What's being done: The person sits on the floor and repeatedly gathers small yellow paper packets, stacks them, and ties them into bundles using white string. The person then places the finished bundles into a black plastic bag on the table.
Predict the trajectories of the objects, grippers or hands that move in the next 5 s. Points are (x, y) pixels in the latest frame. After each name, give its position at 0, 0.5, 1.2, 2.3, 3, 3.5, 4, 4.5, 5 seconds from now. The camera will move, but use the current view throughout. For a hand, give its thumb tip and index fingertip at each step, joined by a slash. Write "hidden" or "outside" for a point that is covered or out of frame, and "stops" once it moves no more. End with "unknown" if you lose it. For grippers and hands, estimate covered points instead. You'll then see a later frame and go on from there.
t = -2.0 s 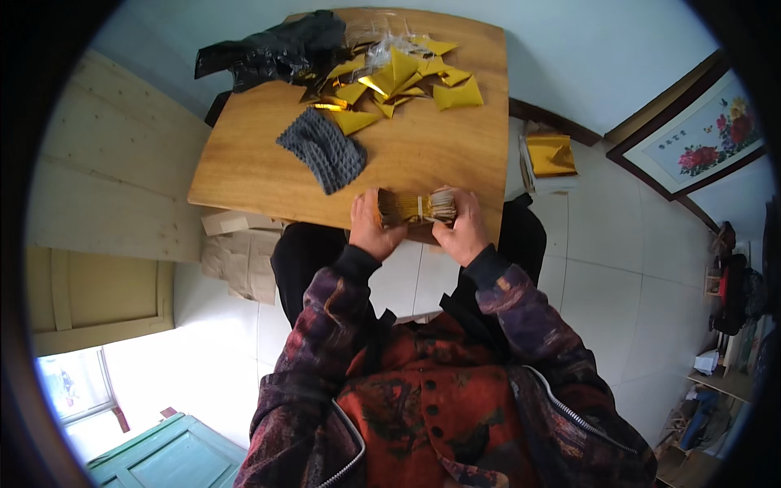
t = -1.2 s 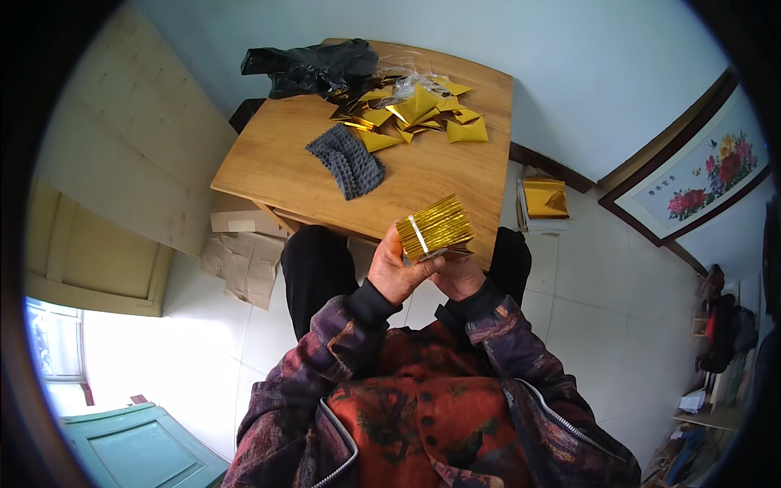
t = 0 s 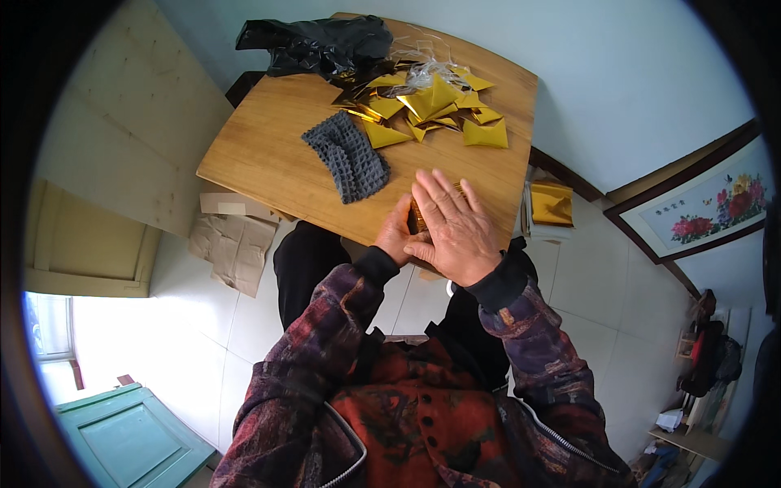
string-tied bundle of gold paper packets: (419, 216) (418, 217) (423, 215) (438, 218) (428, 252) (427, 259) (430, 264) (430, 276) (429, 271)
left hand: (439, 233)/(428, 193) (442, 231)/(431, 191) (444, 232)/(433, 190) (438, 244)/(436, 213) (429, 249)/(434, 241) (394, 240)/(402, 226) (409, 279)/(404, 235) (410, 273)/(413, 233) (410, 270)/(419, 230)
right hand: (410, 245)/(417, 186) (410, 253)/(420, 185) (410, 249)/(423, 181) (447, 259)/(451, 226) (431, 270)/(430, 260) (424, 273)/(422, 261) (419, 295)/(423, 273) (424, 291)/(420, 266) (421, 285)/(419, 266)

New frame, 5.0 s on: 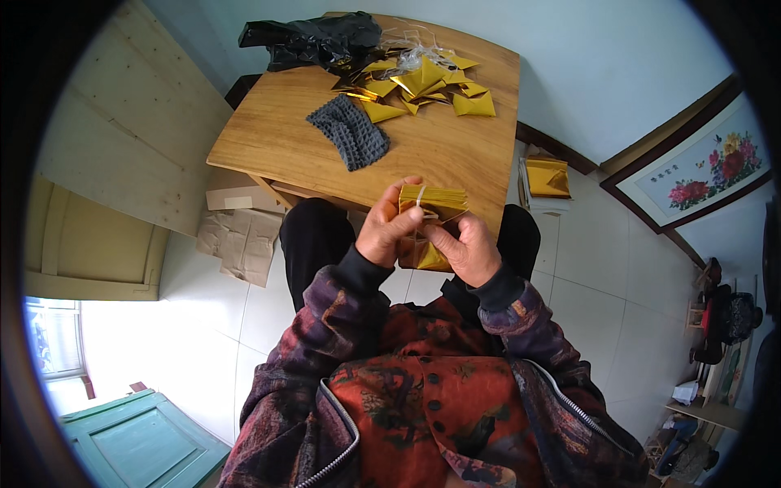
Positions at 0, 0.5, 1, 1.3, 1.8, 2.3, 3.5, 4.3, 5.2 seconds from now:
string-tied bundle of gold paper packets: (432, 217) (433, 216) (430, 216) (429, 213) (425, 219) (429, 226) (442, 230) (448, 240) (436, 235)
left hand: (415, 213)/(420, 184) (409, 235)/(414, 199) (408, 226)/(413, 199) (418, 226)/(416, 201) (421, 227)/(422, 206) (424, 229)/(423, 206) (420, 236)/(435, 219) (427, 242)/(442, 226) (395, 210)/(405, 198)
right hand: (426, 228)/(423, 214) (430, 216)/(427, 205) (432, 220)/(434, 212) (436, 231)/(428, 222) (436, 226)/(439, 223) (443, 220)/(443, 218) (463, 215)/(460, 199) (462, 210)/(475, 215) (455, 213)/(449, 196)

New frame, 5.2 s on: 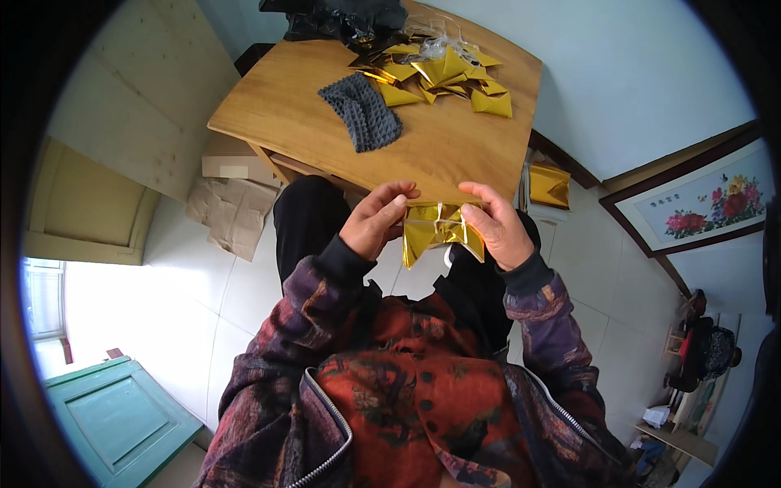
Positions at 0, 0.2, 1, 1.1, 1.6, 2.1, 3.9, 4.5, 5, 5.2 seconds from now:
string-tied bundle of gold paper packets: (441, 229) (437, 225) (447, 225) (447, 224) (441, 226) (447, 227) (448, 229) (449, 224) (446, 184) (442, 177)
left hand: (402, 199)/(412, 187) (398, 218)/(396, 188) (416, 238)/(402, 208) (416, 237)/(405, 210) (407, 215)/(402, 178) (426, 242)/(419, 189) (433, 247)/(427, 205) (422, 225)/(443, 195) (422, 197)/(428, 171) (422, 188)/(423, 160)
right hand: (463, 210)/(458, 191) (467, 212)/(462, 192) (479, 213)/(469, 197) (480, 213)/(470, 196) (468, 218)/(466, 198) (470, 247)/(472, 203) (467, 250)/(485, 198) (474, 210)/(456, 214) (466, 203)/(477, 165) (458, 197)/(469, 166)

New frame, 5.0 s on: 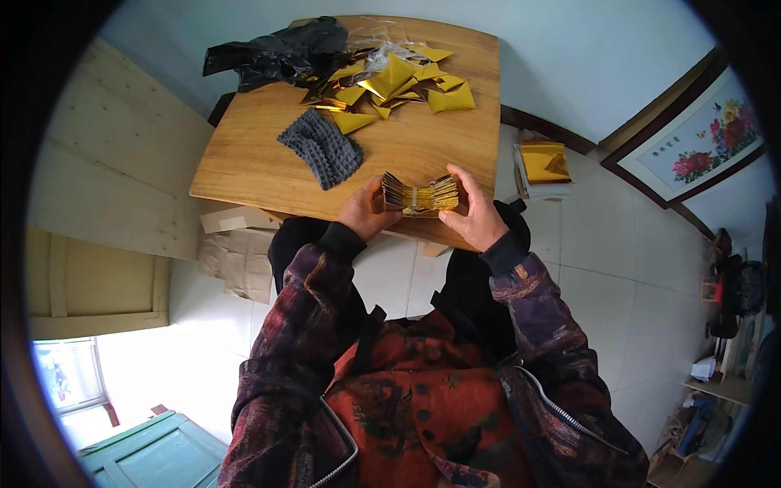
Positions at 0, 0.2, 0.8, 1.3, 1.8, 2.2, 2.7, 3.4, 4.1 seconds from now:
string-tied bundle of gold paper packets: (420, 198) (416, 191) (416, 188) (416, 189) (419, 187) (417, 186) (406, 229) (388, 253) (374, 267)
left hand: (399, 217)/(399, 190) (399, 207)/(393, 178) (403, 215)/(380, 159) (407, 217)/(384, 161) (411, 213)/(386, 161) (406, 209)/(393, 160) (336, 215)/(372, 204) (309, 259)/(346, 227) (350, 282)/(353, 237)
right hand: (443, 213)/(447, 170) (436, 208)/(440, 172) (432, 219)/(443, 165) (427, 218)/(441, 167) (429, 213)/(444, 165) (431, 206)/(443, 163) (441, 217)/(426, 219) (433, 243)/(404, 246) (391, 260)/(392, 223)

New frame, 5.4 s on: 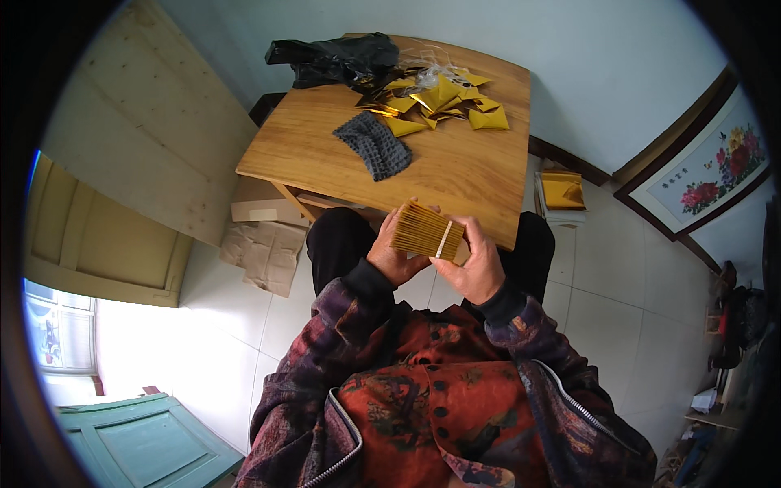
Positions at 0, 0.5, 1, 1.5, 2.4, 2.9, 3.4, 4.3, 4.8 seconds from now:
string-tied bundle of gold paper packets: (428, 233) (449, 195) (461, 176) (462, 190) (453, 230) (456, 270) (449, 272) (442, 239) (438, 246)
left hand: (436, 261)/(439, 223) (447, 229)/(443, 203) (464, 201)/(460, 179) (458, 213)/(457, 191) (423, 220)/(433, 220) (440, 247)/(451, 225) (435, 256)/(443, 233) (440, 252)/(443, 243) (440, 270)/(440, 249)
right hand: (434, 255)/(445, 221) (449, 216)/(455, 188) (465, 191)/(475, 164) (459, 206)/(470, 182) (473, 242)/(463, 227) (471, 271)/(461, 251) (467, 271)/(455, 254) (456, 250)/(455, 231) (456, 244)/(454, 222)

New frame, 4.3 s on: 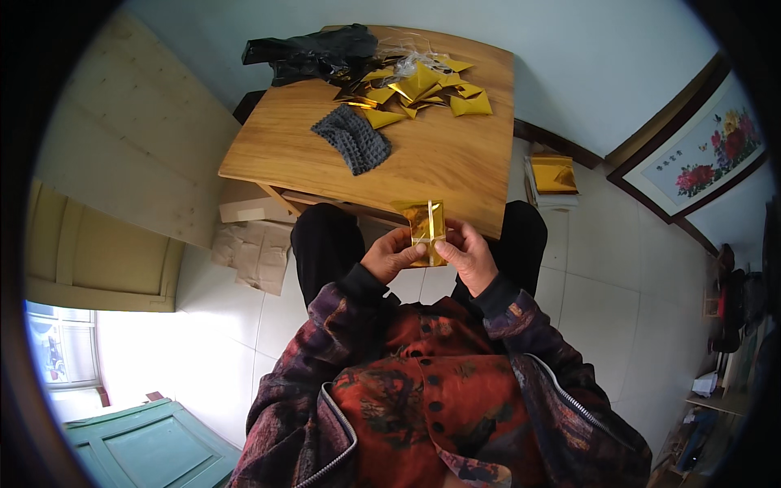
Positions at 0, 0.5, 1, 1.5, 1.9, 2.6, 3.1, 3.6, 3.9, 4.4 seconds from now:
string-tied bundle of gold paper packets: (425, 232) (420, 239) (426, 240) (420, 242) (410, 243) (410, 245) (411, 246) (418, 241) (419, 238) (416, 244)
left hand: (423, 246)/(426, 236) (423, 264)/(423, 242) (426, 261)/(424, 244) (420, 250)/(421, 243) (418, 244)/(418, 230) (419, 247)/(412, 233) (423, 247)/(416, 232) (429, 265)/(416, 232) (427, 259)/(415, 223) (429, 269)/(427, 256)
right hand: (439, 243)/(438, 223) (437, 237)/(436, 214) (445, 232)/(440, 213) (440, 252)/(431, 225) (430, 261)/(430, 227) (426, 261)/(429, 231) (429, 262)/(433, 229) (435, 272)/(441, 231) (434, 261)/(437, 228) (433, 266)/(436, 233)

